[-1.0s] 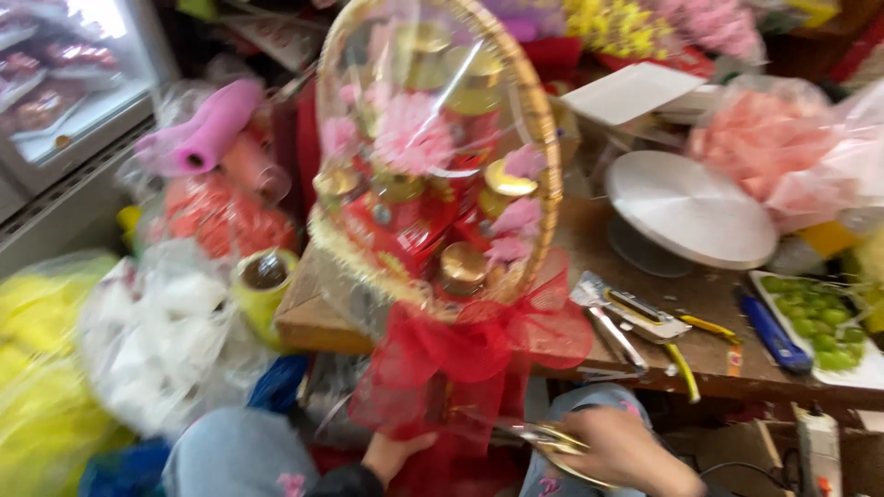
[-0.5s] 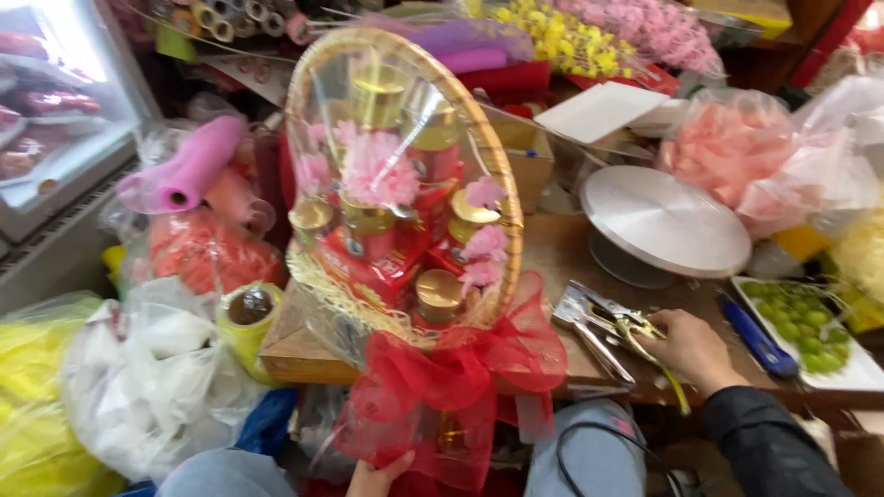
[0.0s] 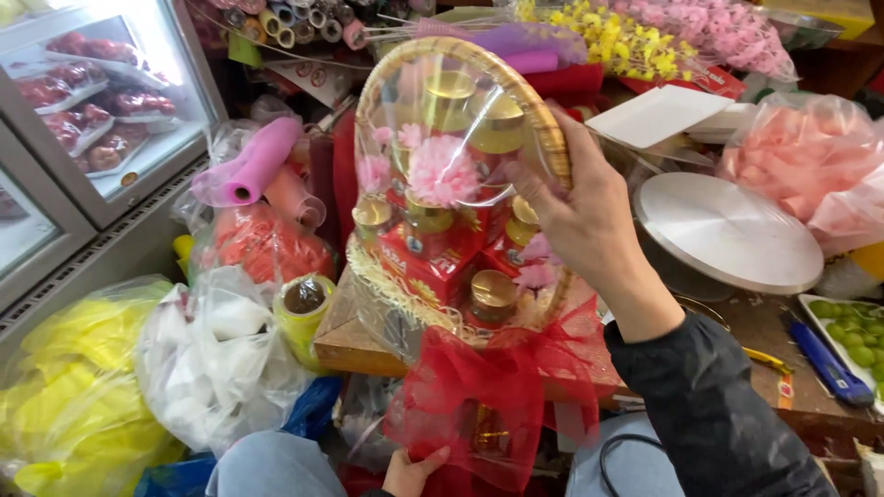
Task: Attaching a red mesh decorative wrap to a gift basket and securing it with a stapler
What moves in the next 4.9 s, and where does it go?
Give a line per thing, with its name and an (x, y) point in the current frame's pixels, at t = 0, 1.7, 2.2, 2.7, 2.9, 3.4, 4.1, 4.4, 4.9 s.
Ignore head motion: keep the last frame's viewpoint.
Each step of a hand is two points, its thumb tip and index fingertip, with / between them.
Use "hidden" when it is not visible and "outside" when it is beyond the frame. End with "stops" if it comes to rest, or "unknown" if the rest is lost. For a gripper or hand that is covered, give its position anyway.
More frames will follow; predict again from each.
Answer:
wrapped wicker gift basket with red bow: (460, 221) (480, 211) stops
loose red mesh strip: (449, 480) (285, 475) (291, 465) outside outside outside outside outside outside
left hand: (446, 444)/(445, 437) outside (135, 450)/(149, 409) outside outside outside outside outside outside
right hand: (521, 173)/(546, 118) outside (440, 404)/(383, 411) outside outside outside outside outside outside

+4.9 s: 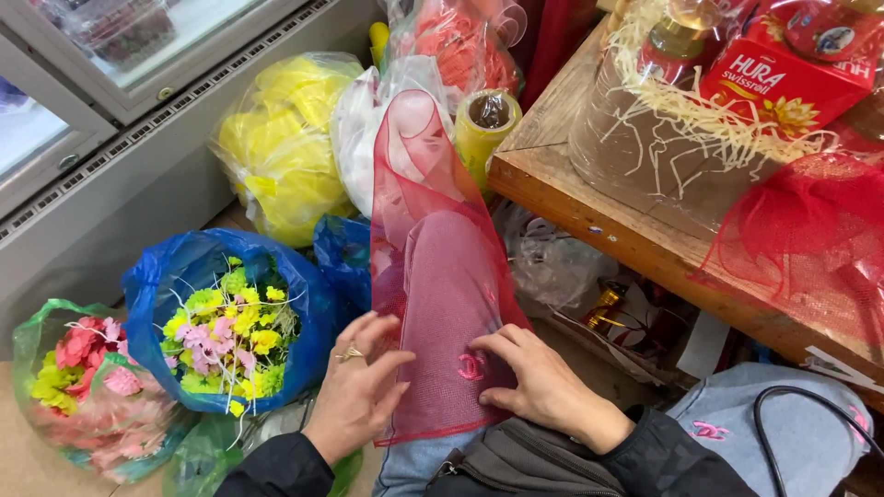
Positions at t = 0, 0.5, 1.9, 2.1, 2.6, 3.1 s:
wrapped wicker gift basket with red bow: (746, 69) (746, 69) (746, 69) (746, 69) (746, 69) (785, 17)
loose red mesh strip: (435, 283) (436, 277) (437, 278) (440, 273) (563, 225) (609, 254)
left hand: (408, 383)/(412, 358) (428, 409)/(418, 368) (385, 399)/(400, 352) (392, 389)/(393, 347) (509, 197)/(501, 155) outside
right hand: (483, 403)/(470, 351) (476, 409)/(470, 364) (453, 412)/(447, 361) (455, 404)/(454, 365) (641, 279)/(635, 271) (695, 327)/(675, 324)

